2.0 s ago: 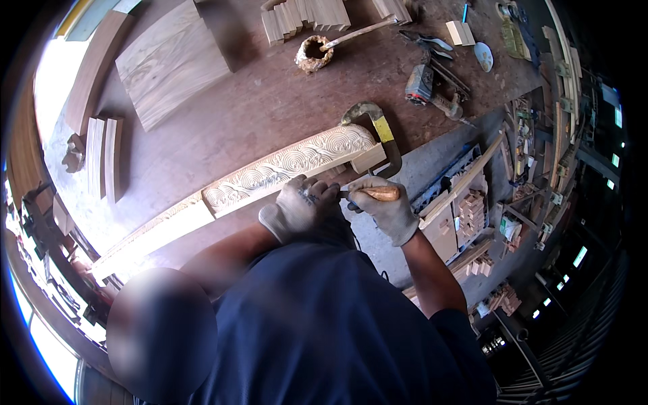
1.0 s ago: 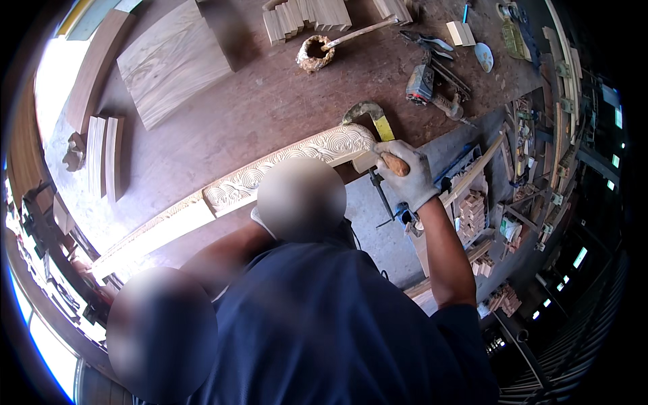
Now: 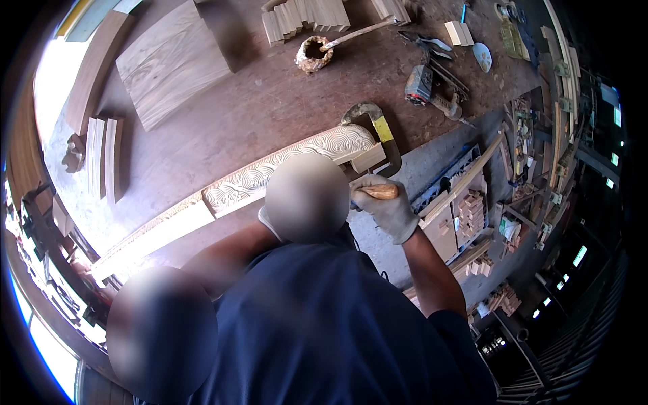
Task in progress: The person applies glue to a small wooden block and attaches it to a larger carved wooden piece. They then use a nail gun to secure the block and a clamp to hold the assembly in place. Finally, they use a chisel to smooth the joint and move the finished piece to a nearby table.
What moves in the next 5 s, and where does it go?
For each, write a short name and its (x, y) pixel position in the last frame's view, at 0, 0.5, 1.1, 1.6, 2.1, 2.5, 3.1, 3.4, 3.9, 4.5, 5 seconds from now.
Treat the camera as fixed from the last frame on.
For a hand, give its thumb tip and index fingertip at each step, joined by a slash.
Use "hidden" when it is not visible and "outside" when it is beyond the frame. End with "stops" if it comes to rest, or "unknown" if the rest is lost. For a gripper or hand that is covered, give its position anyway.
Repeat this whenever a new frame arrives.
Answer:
wooden-handled chisel: (369, 190) (389, 158) (382, 156) (369, 189) (398, 150) (389, 149) (389, 151) (387, 153) (383, 159) (390, 151) (383, 158)
left hand: (331, 200)/(335, 178) (327, 194)/(329, 175) (327, 190)/(328, 172) (332, 202)/(336, 179) (328, 198)/(330, 176) (328, 195)/(328, 176) (327, 193)/(329, 174) (328, 196)/(328, 175) (325, 200)/(325, 190) (326, 198)/(325, 189) (325, 199)/(326, 185)
right hand: (357, 192)/(353, 188) (383, 161)/(380, 150) (378, 160)/(377, 149) (356, 192)/(354, 190) (391, 151)/(391, 146) (383, 153)/(384, 147) (382, 155)/(382, 147) (381, 157)/(382, 148) (380, 164)/(378, 150) (387, 156)/(384, 145) (381, 163)/(376, 151)

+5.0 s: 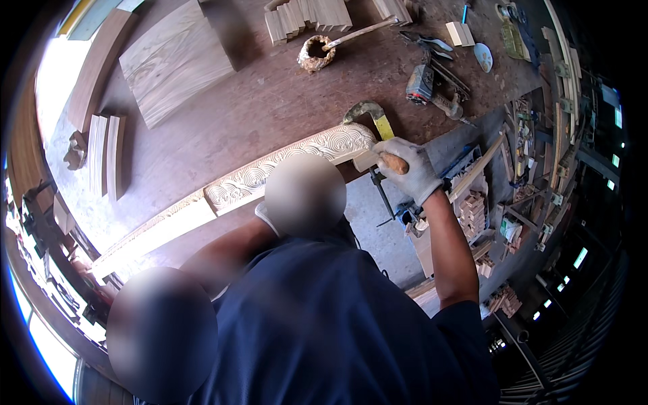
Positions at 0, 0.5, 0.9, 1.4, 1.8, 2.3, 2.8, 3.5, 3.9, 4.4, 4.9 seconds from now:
wooden-handled chisel: (385, 157) (401, 148) (410, 140) (346, 180) (225, 127) (225, 133) stops
long carved wooden piece with clamped block: (230, 191) (230, 191) (230, 191) (230, 191) (230, 191) (230, 191) (231, 164) (236, 163) (203, 179) (208, 190) (209, 185)
left hand: (327, 197)/(327, 184) (330, 189)/(330, 174) (331, 192)/(330, 174) (324, 197)/(329, 181) (219, 140)/(220, 133) (251, 167)/(241, 136) (218, 172)/(207, 144) (219, 179)/(210, 143) (186, 214)/(166, 173) (199, 212)/(180, 178) (193, 211)/(181, 181)
right hand: (382, 162)/(378, 150) (395, 152)/(393, 143) (398, 143)/(398, 135) (314, 188)/(312, 176) (334, 210)/(336, 205) (346, 254)/(345, 257) (344, 256)/(341, 256) (320, 265)/(319, 267) (323, 256)/(319, 257) stops

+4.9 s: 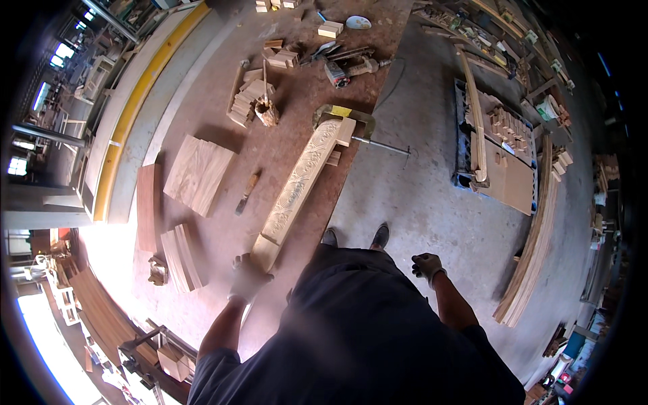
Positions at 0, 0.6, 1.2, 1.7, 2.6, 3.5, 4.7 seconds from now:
long carved wooden piece with clamped block: (268, 243) (309, 237) (434, 241) (483, 222) (527, 185) (510, 151) (489, 157)
left hand: (271, 276)/(250, 258) (298, 279)/(289, 258) (392, 276)/(379, 256) (444, 249)/(439, 216) (504, 190)/(505, 173) (502, 157)/(506, 156) (476, 152)/(483, 153)
right hand: (412, 257)/(412, 261) (408, 269)/(407, 273) (430, 295)/(427, 298) (446, 293)/(442, 295) (516, 234)/(502, 230) (514, 215)/(508, 210) (491, 195)/(484, 195)

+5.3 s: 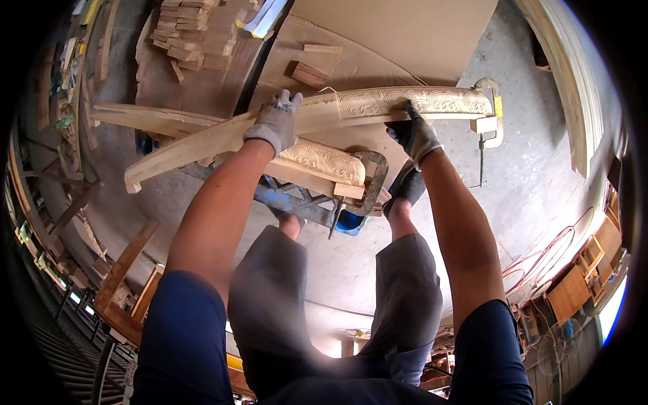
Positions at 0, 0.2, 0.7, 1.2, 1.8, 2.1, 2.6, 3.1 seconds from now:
long carved wooden piece with clamped block: (311, 113) (311, 112) (313, 110) (311, 109) (257, 122) stops
left hand: (292, 131)/(297, 94) (292, 132)/(296, 92) (292, 131)/(296, 92) (291, 134)/(290, 85) (256, 297)/(248, 288) (244, 295)/(238, 282) (252, 309)/(248, 298) (254, 308)/(249, 298)
right hand: (407, 102)/(397, 110) (407, 102)/(396, 112) (404, 101)/(398, 112) (394, 134)/(387, 145) (433, 309)/(432, 318) (418, 341)/(417, 343) (425, 324)/(423, 322) (419, 334)/(417, 334)

